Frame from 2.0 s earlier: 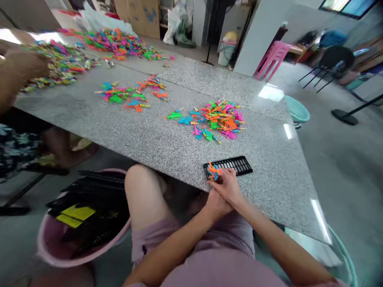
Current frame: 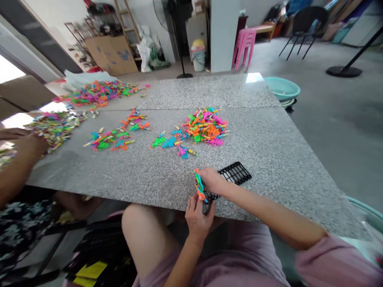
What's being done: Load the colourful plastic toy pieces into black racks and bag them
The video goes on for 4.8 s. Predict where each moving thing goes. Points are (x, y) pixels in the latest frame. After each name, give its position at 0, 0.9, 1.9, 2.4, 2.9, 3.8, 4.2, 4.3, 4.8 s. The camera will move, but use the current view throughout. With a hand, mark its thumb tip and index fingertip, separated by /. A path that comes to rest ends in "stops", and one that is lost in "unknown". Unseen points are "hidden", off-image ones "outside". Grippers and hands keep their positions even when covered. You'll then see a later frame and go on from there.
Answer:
green and blue toy gun: (199, 182) (200, 182) (199, 180) (199, 178) (198, 176) (197, 173) (196, 173) (195, 173) (197, 170)
pink and blue toy gun: (184, 150) (221, 177) (216, 142) hidden hidden hidden hidden hidden hidden
pink toy gun: (216, 142) (216, 142) (216, 142) (214, 146) (215, 159) (198, 175) stops
left hand: (212, 203)/(206, 197) (198, 184)/(205, 184) (203, 186)/(199, 175) (204, 184)/(203, 174) unknown
right hand: (198, 187)/(196, 182) (216, 195)/(218, 191) (217, 170)/(212, 164) (226, 145)/(220, 142) (224, 164)/(223, 165) (198, 181)/(196, 179) (223, 140)/(219, 135) (227, 139)/(222, 134) (241, 156)/(238, 157)

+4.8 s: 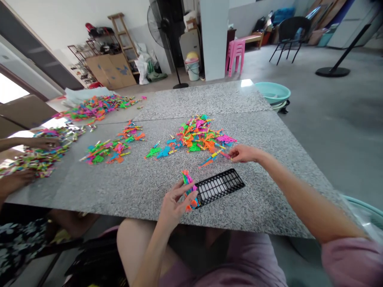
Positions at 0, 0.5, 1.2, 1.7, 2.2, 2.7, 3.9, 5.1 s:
blue and orange toy gun: (214, 156) (211, 163) (200, 195) (200, 195) (199, 194) (198, 194) (192, 193) (191, 193)
orange and blue toy gun: hidden (235, 151) (235, 151) (235, 149) (213, 163) (198, 179) (198, 186) (197, 189)
orange toy gun: hidden hidden hidden hidden (212, 146) (212, 146) (213, 180) (203, 189)
blue and orange toy gun: hidden hidden hidden hidden hidden hidden (227, 146) (231, 154)
left hand: (196, 193)/(195, 184) (198, 195)/(198, 186) (200, 193)/(199, 184) (201, 192)/(197, 182) (200, 190)/(196, 182) (200, 190)/(197, 182) (202, 184)/(199, 177) (201, 182)/(198, 178)
right hand: (234, 162)/(231, 163) (217, 158)/(214, 160) (205, 205)/(205, 202) (241, 159)/(241, 152) (217, 182)/(217, 178) (198, 188)/(195, 184) (207, 197)/(205, 192) (228, 168)/(229, 164)

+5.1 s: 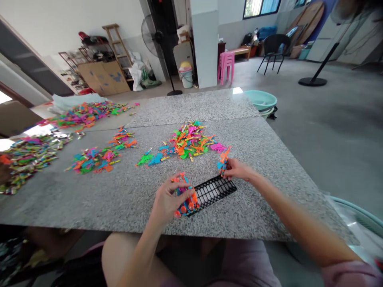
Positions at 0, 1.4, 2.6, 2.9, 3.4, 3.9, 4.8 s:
blue and orange toy gun: (223, 160) (196, 196) (193, 193) hidden hidden hidden hidden
pink toy gun: (218, 147) (219, 151) (198, 196) (196, 196) (195, 195) (198, 197) (199, 195)
orange and green toy gun: hidden hidden (206, 141) (206, 141) (215, 145) (217, 172) (196, 179)
left hand: (193, 189)/(190, 185) (191, 187)/(191, 184) (198, 186)/(191, 176) stops
right hand: (221, 174)/(222, 170) (224, 155)/(222, 156) (201, 208)/(198, 201) (209, 162)/(203, 157) (224, 157)/(219, 149) (212, 173)/(216, 169) (194, 186)/(190, 184)

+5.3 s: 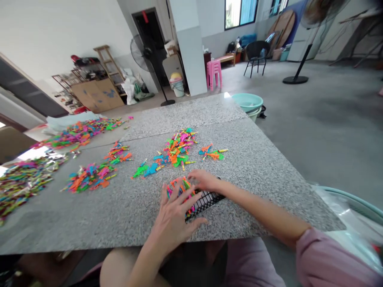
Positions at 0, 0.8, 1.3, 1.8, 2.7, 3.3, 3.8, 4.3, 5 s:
orange and green toy gun: (216, 155) (201, 191) (199, 193) (185, 190) hidden hidden hidden hidden hidden
green toy gun: (181, 161) (181, 161) (181, 161) (181, 161) (200, 165) (190, 185) (184, 186) (184, 196) hidden
green toy gun: hidden hidden hidden hidden (206, 162) (206, 162) (206, 162) (207, 160) (185, 197)
left hand: (201, 219)/(200, 194) (193, 202)/(193, 198) (189, 200)/(192, 196) (193, 199)/(193, 189) (189, 208)/(189, 195) (189, 205)/(188, 195) (191, 205)/(192, 193) (188, 204)/(187, 194) (189, 206)/(188, 195)

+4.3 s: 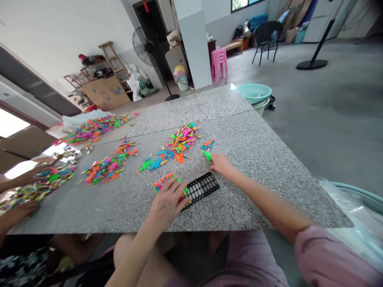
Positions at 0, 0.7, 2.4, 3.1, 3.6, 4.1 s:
green toy gun: (208, 155) (184, 191) (169, 193) hidden hidden hidden
blue and orange toy gun: (208, 145) (208, 145) (183, 183) hidden hidden hidden
orange toy gun: (180, 158) (180, 158) (180, 158) (200, 182) (187, 193) (179, 195)
left hand: (189, 198)/(188, 188) (190, 199)/(189, 189) (183, 203)/(183, 196) (183, 202)/(183, 197) (182, 199)/(186, 185) (186, 202)/(186, 192)
right hand: (212, 167)/(213, 161) (192, 201)/(194, 196) (185, 183)/(181, 182) (194, 196)/(195, 191) (192, 202)/(190, 195) (186, 147)/(185, 146)

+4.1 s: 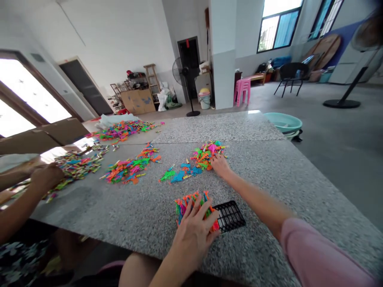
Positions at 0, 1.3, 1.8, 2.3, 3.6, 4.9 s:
orange and green toy gun: (207, 163) (213, 201) (206, 204) (208, 206) hidden hidden
blue and orange toy gun: hidden hidden hidden (226, 177) (223, 212) (208, 222)
left hand: (218, 231)/(218, 217) (209, 231)/(212, 218) (212, 231)/(218, 220) (212, 233)/(216, 220) (213, 233)/(219, 216) (211, 237)/(216, 223)
right hand: (214, 163)/(212, 161) (211, 209)/(209, 206) (207, 209)/(203, 207) (232, 176)/(229, 178) (218, 230)/(219, 223) (249, 204)/(248, 200)

